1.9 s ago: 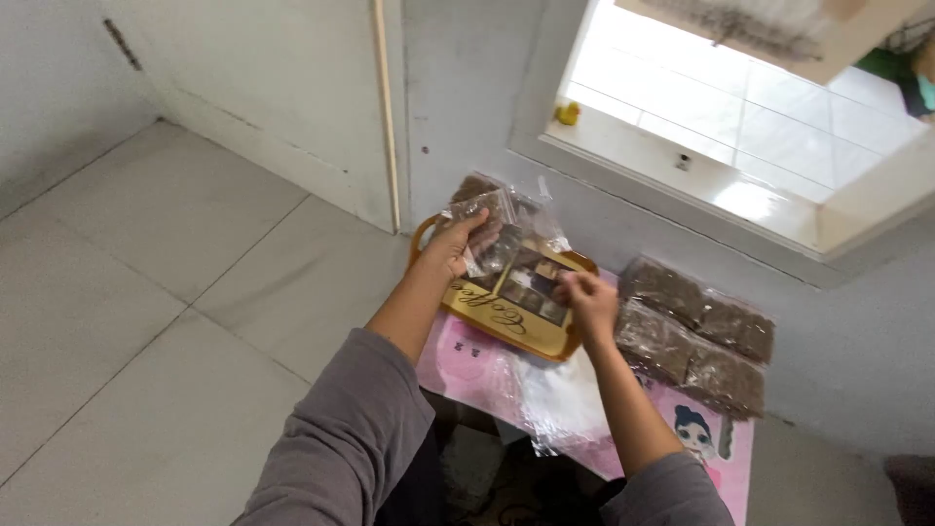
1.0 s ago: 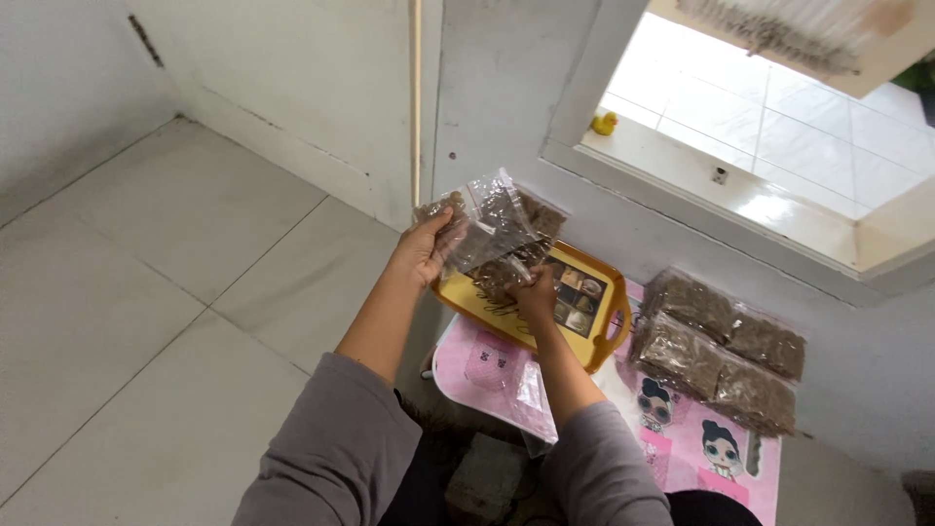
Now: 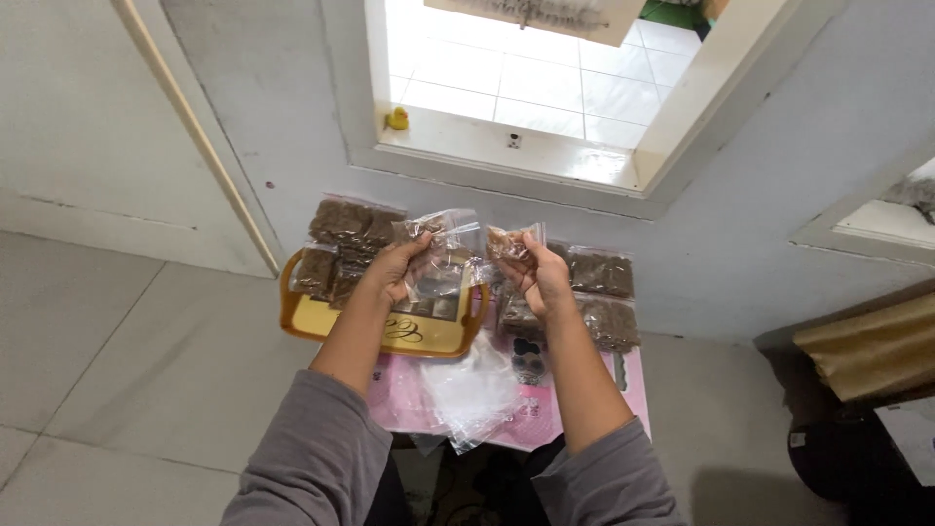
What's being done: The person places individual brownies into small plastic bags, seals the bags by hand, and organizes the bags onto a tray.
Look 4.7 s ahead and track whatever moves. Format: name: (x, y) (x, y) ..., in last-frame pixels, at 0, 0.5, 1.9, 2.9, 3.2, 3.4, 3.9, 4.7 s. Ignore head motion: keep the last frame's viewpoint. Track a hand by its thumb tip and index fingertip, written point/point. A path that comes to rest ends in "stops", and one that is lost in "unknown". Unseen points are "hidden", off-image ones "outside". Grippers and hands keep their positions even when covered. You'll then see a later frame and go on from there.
clear plastic outer bag with brownie packet: (443, 248) (459, 251) (484, 264) (476, 264) (482, 265) (478, 265) (479, 266) (395, 246)
small brownie packet: (513, 245) (521, 247) (494, 263) (470, 267) (476, 269) (472, 269) (472, 270) (381, 248)
left hand: (431, 236)/(426, 238) (451, 235)/(449, 240) (491, 262)/(480, 252) (480, 256)/(476, 253) (495, 265)/(486, 258) (491, 262)/(483, 256) (476, 249)/(477, 255) (361, 230)/(374, 238)
right hand: (525, 233)/(515, 238) (534, 237)/(531, 236) (493, 268)/(490, 253) (497, 268)/(507, 260) (493, 264)/(499, 259) (491, 264)/(498, 259) (496, 260)/(502, 257) (481, 254)/(479, 255)

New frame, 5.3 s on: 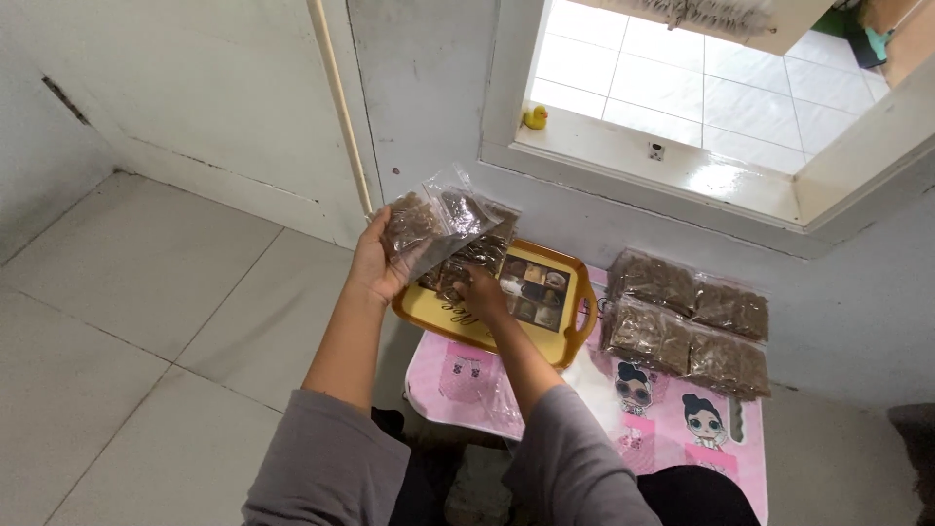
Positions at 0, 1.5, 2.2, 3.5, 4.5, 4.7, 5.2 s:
clear plastic outer bag with brownie packet: (432, 222) (561, 249) (580, 256) (594, 273) stops
small brownie packet: (415, 231) (546, 254) (561, 257) (582, 265) (589, 268) stops
small brownie packet: (454, 281) (667, 273) (672, 274) (632, 293) (616, 295) stops
left hand: (386, 205)/(402, 210) (536, 227)/(544, 238) (576, 267)/(568, 251) (578, 274)/(580, 260) (579, 253)/(591, 260) (574, 253)/(589, 257) (574, 250)/(585, 264)
right hand: (454, 280)/(463, 264) (666, 262)/(658, 260) (657, 265)/(660, 261) (627, 289)/(635, 274) (626, 299)/(631, 281) (623, 294)/(629, 277) (625, 285)/(627, 271)

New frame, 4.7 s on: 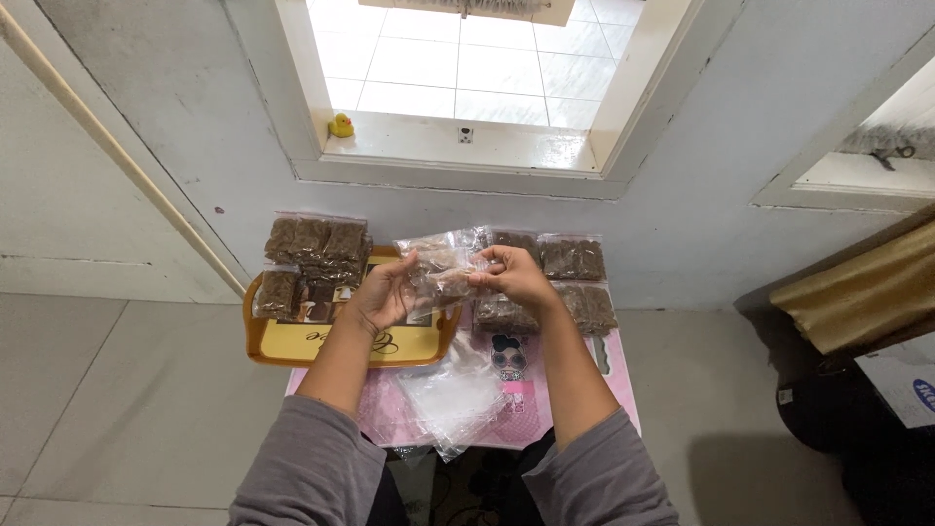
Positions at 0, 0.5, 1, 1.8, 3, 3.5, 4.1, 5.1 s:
small brownie packet: (444, 285) (441, 285) (439, 286) (437, 292) (444, 296) (442, 304) (440, 279) (441, 280)
left hand: (415, 252)/(432, 253) (414, 250)/(428, 260) (423, 249)/(435, 256) (427, 254)/(435, 255) (447, 295)/(441, 263) (449, 293)/(446, 271) (441, 265)/(434, 249) (448, 277)/(435, 251)
right hand: (466, 279)/(471, 261) (465, 271)/(466, 257) (456, 287)/(458, 265) (445, 295)/(449, 273) (470, 271)/(471, 264) (462, 276)/(461, 269) (466, 265)/(470, 252) (457, 277)/(466, 271)

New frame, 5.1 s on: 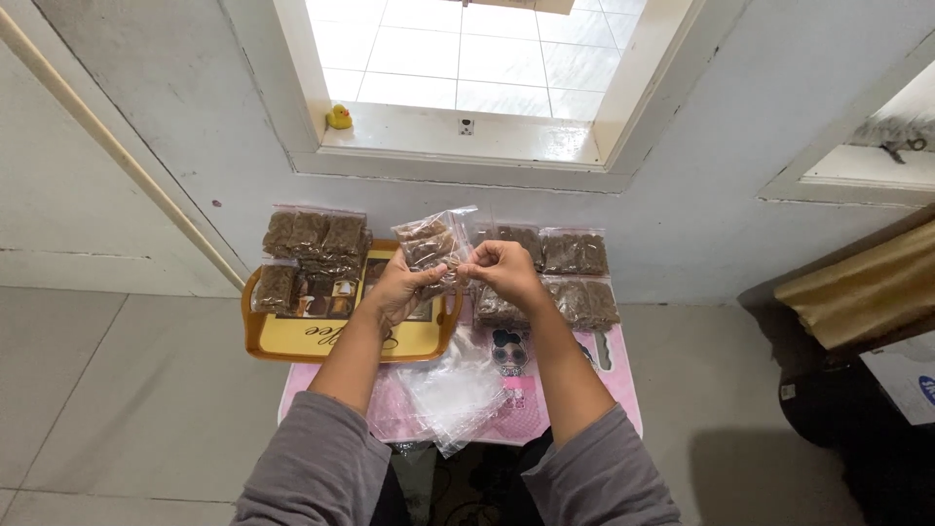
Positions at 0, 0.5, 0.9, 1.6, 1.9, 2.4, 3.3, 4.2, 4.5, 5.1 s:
clear plastic outer bag with brownie packet: (437, 248) (443, 239) (454, 247) (460, 246) (460, 245) (455, 248) (459, 249) stops
small brownie packet: (427, 250) (435, 242) (451, 253) (458, 253) (457, 256) (453, 264) (456, 265) (458, 272) (458, 265) (456, 264)
small brownie packet: (440, 275) (459, 261) (482, 254) (487, 255) stops
left hand: (447, 272)/(434, 246) (435, 241)/(428, 228) (438, 263)/(438, 244) (449, 257)/(451, 245) (452, 256)/(455, 246) (446, 267)/(450, 253) (432, 238)/(454, 244) (457, 282)/(455, 256) (455, 273)/(455, 255) (445, 263)/(450, 254)
right hand: (456, 272)/(465, 266) (432, 262)/(444, 257) (459, 270)/(459, 252) (465, 280)/(467, 264) (472, 271)/(472, 262) (460, 269)/(461, 254) (470, 255)/(471, 254) (465, 290)/(463, 266) (469, 270)/(466, 256) (469, 266)/(466, 252)

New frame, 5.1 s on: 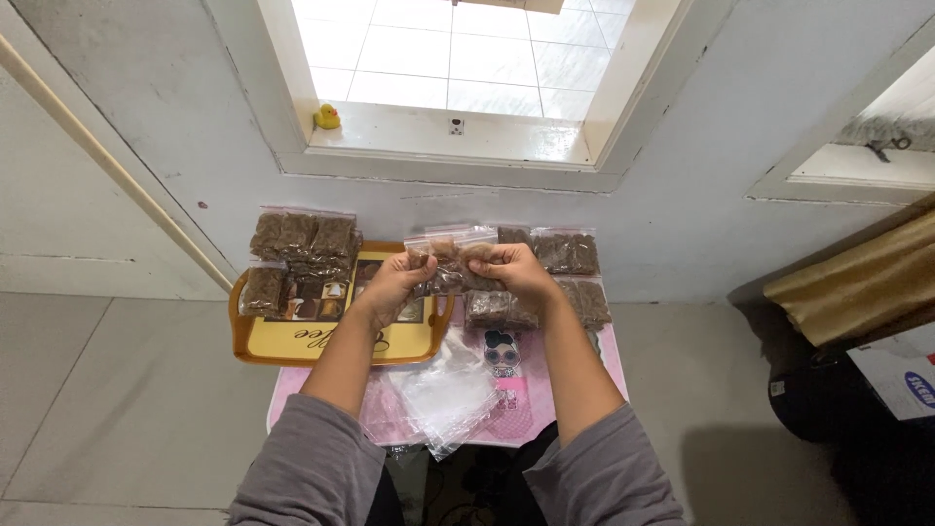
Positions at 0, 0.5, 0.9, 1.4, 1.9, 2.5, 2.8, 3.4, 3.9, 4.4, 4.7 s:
small brownie packet: (479, 262) (482, 263) (484, 263) (485, 263) (484, 263) (477, 259) (479, 268) (471, 284) (471, 261) stops
left hand: (438, 263)/(442, 254) (434, 254)/(445, 251) (435, 261)/(443, 246) (432, 254)/(440, 247) (434, 252)/(444, 246) (435, 249)/(442, 244) (441, 252)/(449, 251) (436, 244)/(446, 245) (432, 238)/(433, 228) (453, 274)/(434, 241) (453, 271)/(437, 228)
right hand: (462, 266)/(459, 252) (466, 263)/(465, 251) (469, 260)/(467, 250) (469, 258)/(467, 249) (466, 260)/(466, 248) (472, 246)/(468, 242) (460, 251)/(462, 239) (443, 272)/(447, 259) (446, 275)/(455, 246) (449, 267)/(457, 261) (445, 263)/(452, 257)

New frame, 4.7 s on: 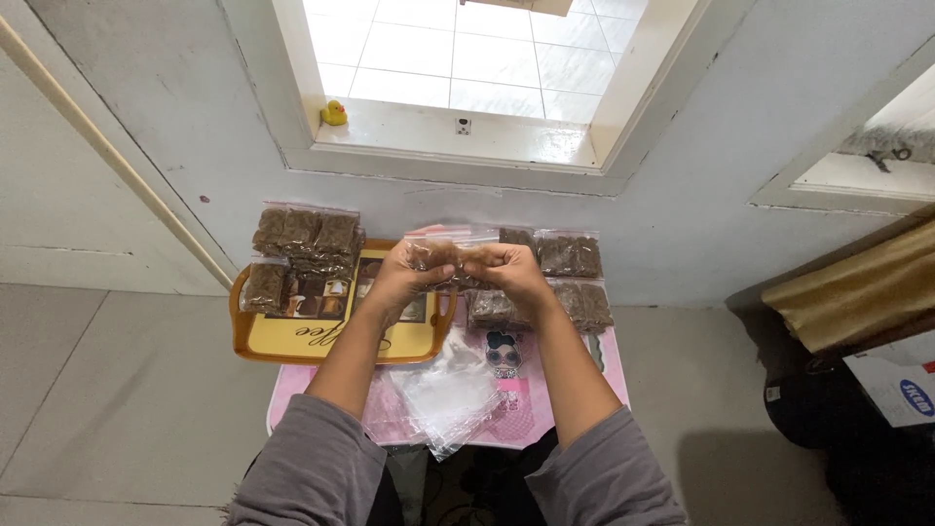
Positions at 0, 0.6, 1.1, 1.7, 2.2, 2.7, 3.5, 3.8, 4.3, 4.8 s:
left hand: (459, 272)/(443, 228) (446, 254)/(449, 245) (435, 237)/(448, 238) (449, 267)/(451, 256) (437, 251)/(445, 248) (446, 247)/(447, 247) (440, 252)/(436, 260) (442, 240)/(441, 245) stops
right hand: (452, 264)/(459, 258) (472, 252)/(468, 246) (478, 247)/(474, 243) (479, 250)/(476, 242) (479, 254)/(476, 245) (470, 257)/(467, 244) (458, 260)/(460, 254) (466, 251)/(466, 244) (455, 258)/(461, 246) (466, 245)/(471, 245)

